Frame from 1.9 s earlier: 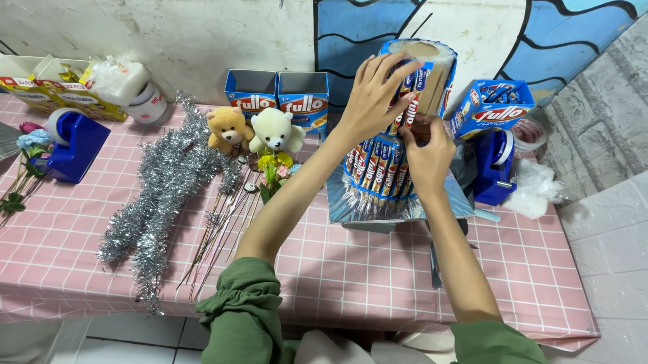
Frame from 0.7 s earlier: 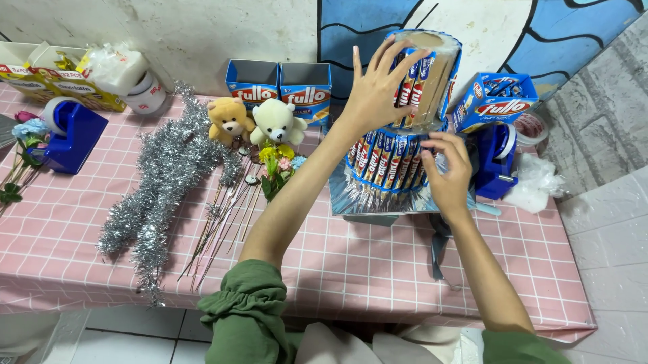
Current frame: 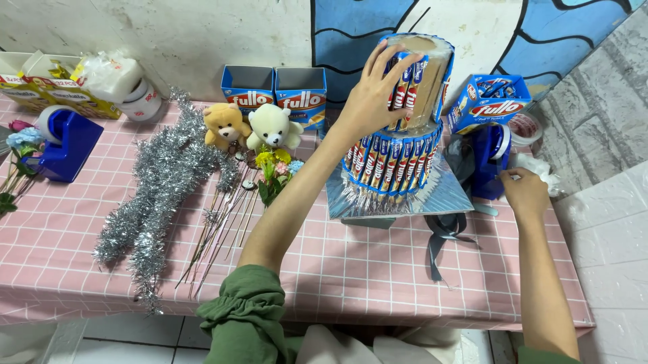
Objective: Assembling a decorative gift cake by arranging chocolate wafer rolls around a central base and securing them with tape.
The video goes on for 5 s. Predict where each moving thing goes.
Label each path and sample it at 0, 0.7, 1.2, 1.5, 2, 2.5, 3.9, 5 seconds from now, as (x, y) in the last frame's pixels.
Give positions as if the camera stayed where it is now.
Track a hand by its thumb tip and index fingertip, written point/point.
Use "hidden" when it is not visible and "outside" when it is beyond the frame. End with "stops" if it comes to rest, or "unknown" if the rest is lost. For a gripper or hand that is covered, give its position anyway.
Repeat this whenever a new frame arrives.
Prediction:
left hand: (409, 107)/(417, 57) (409, 107)/(415, 58) (408, 107)/(416, 58) (409, 107)/(415, 59) (409, 114)/(418, 64) (411, 114)/(418, 65) (413, 121)/(417, 62) (410, 121)/(414, 63)
right hand: (503, 172)/(501, 176) (500, 179)/(506, 189) (502, 200)/(502, 199) (495, 145)/(507, 126) (428, 52)/(423, 55) (421, 49)/(419, 51) (440, 41)/(487, 10) (507, 159)/(507, 164)

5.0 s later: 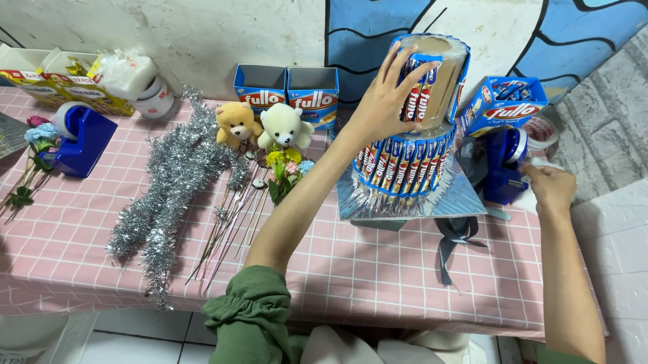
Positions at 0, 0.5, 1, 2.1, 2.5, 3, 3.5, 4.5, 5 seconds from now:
left hand: (424, 123)/(431, 64) (423, 122)/(430, 64) (422, 123)/(428, 64) (412, 108)/(429, 66) (411, 109)/(430, 67) (408, 107)/(430, 67) (409, 107)/(428, 66) (418, 116)/(429, 66) (421, 116)/(428, 66)
right hand: (523, 163)/(523, 168) (514, 184)/(512, 192) (513, 186)/(517, 193) (428, 133)/(444, 92) (427, 134)/(435, 105) (419, 130)/(431, 103) (416, 129)/(432, 102) (421, 124)/(436, 108) (420, 122)/(439, 99)

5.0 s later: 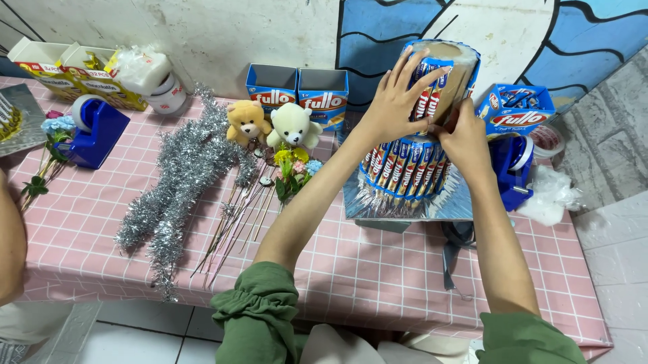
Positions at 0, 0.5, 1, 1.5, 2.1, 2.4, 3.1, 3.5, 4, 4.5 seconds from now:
blue Fullo wafer roll: hidden hidden hidden hidden hidden hidden hidden (296, 46) (388, 113) (459, 141)
left hand: (433, 119)/(442, 70) (440, 119)/(443, 67) (440, 98)/(443, 53) (307, 54)/(291, 56) (307, 67)/(288, 89) (310, 67)/(291, 89) (308, 62)/(298, 74) (299, 49)/(300, 46) (404, 113)/(375, 110) (464, 130)/(465, 106)
right hand: (432, 125)/(451, 103) (451, 149)/(458, 136) (428, 215)/(422, 207) (423, 201)/(422, 201) (418, 205)/(423, 203) (418, 203)/(424, 203) (420, 202)/(425, 204) (421, 202)/(427, 204) (430, 180)/(431, 175) (455, 152)/(458, 152)

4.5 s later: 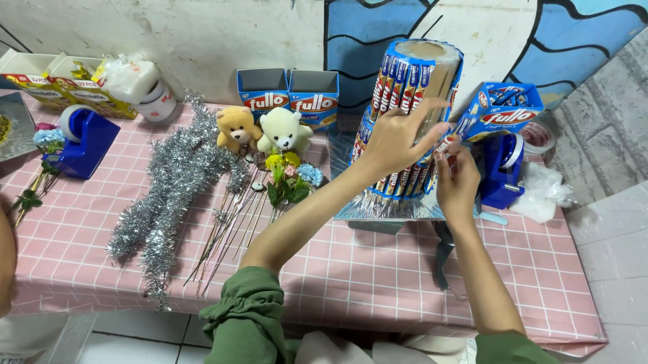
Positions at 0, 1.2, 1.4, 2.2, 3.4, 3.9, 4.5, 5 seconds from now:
blue Fullo wafer roll: (443, 143) (430, 99) stops
left hand: (446, 132)/(447, 108) (421, 86)/(433, 62) (421, 86)/(433, 61) (433, 105)/(431, 62) stops
right hand: (441, 153)/(444, 153) (421, 124)/(427, 125) (421, 124)/(426, 127) (422, 133)/(423, 128) (524, 181)/(518, 182) (512, 172)/(514, 179) (511, 191)/(512, 199) (498, 147)/(511, 127)

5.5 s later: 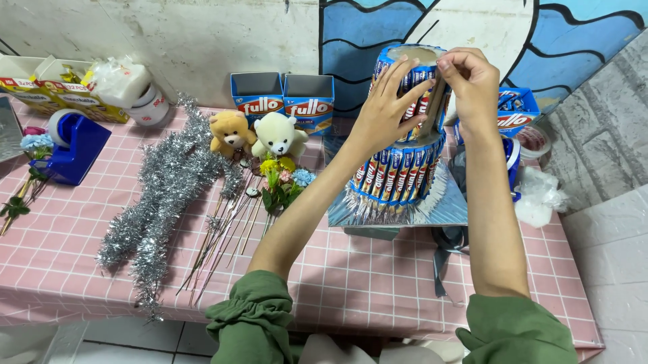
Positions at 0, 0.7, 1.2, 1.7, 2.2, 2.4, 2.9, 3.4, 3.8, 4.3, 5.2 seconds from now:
left hand: (427, 112)/(432, 81) (425, 110)/(433, 80) (426, 109)/(432, 83) (427, 120)/(435, 85) (429, 127)/(435, 82) (428, 127)/(434, 83) (427, 126)/(433, 82) (427, 124)/(433, 82) stops
right hand: (440, 59)/(437, 61) (432, 58)/(429, 62) (434, 60)/(469, 35) (491, 97)/(496, 87) (515, 187)/(514, 189) (510, 185)/(508, 190) (515, 183)/(513, 189) (511, 194)/(511, 200) (508, 198)/(507, 203) (499, 186)/(494, 185) (425, 142)/(441, 114)

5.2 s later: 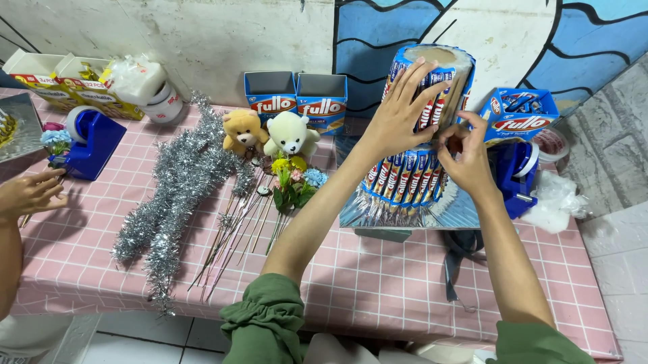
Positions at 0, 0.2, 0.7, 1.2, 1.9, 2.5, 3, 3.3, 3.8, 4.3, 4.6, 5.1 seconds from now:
blue Fullo wafer roll: hidden hidden hidden hidden hidden hidden hidden hidden hidden hidden (293, 88) (431, 118)
left hand: (440, 122)/(448, 84) (439, 122)/(449, 84) (439, 122)/(450, 85) (437, 123)/(450, 84) (441, 119)/(444, 82) (312, 57)/(314, 56) (314, 95)/(290, 98) (306, 83)/(291, 97) (290, 85)/(279, 107) (299, 65)/(289, 75) (287, 30)/(285, 44) (459, 94)/(443, 87)
right hand: (439, 144)/(456, 116) (433, 141)/(454, 111) (434, 139)/(456, 115) (436, 132)/(456, 112) (449, 81)/(443, 64) (456, 77)/(445, 66) (462, 81)/(446, 66) (459, 82)/(443, 66) (463, 80)/(446, 66) (464, 81)/(449, 66) (456, 80)/(448, 62) (401, 144)/(410, 137)

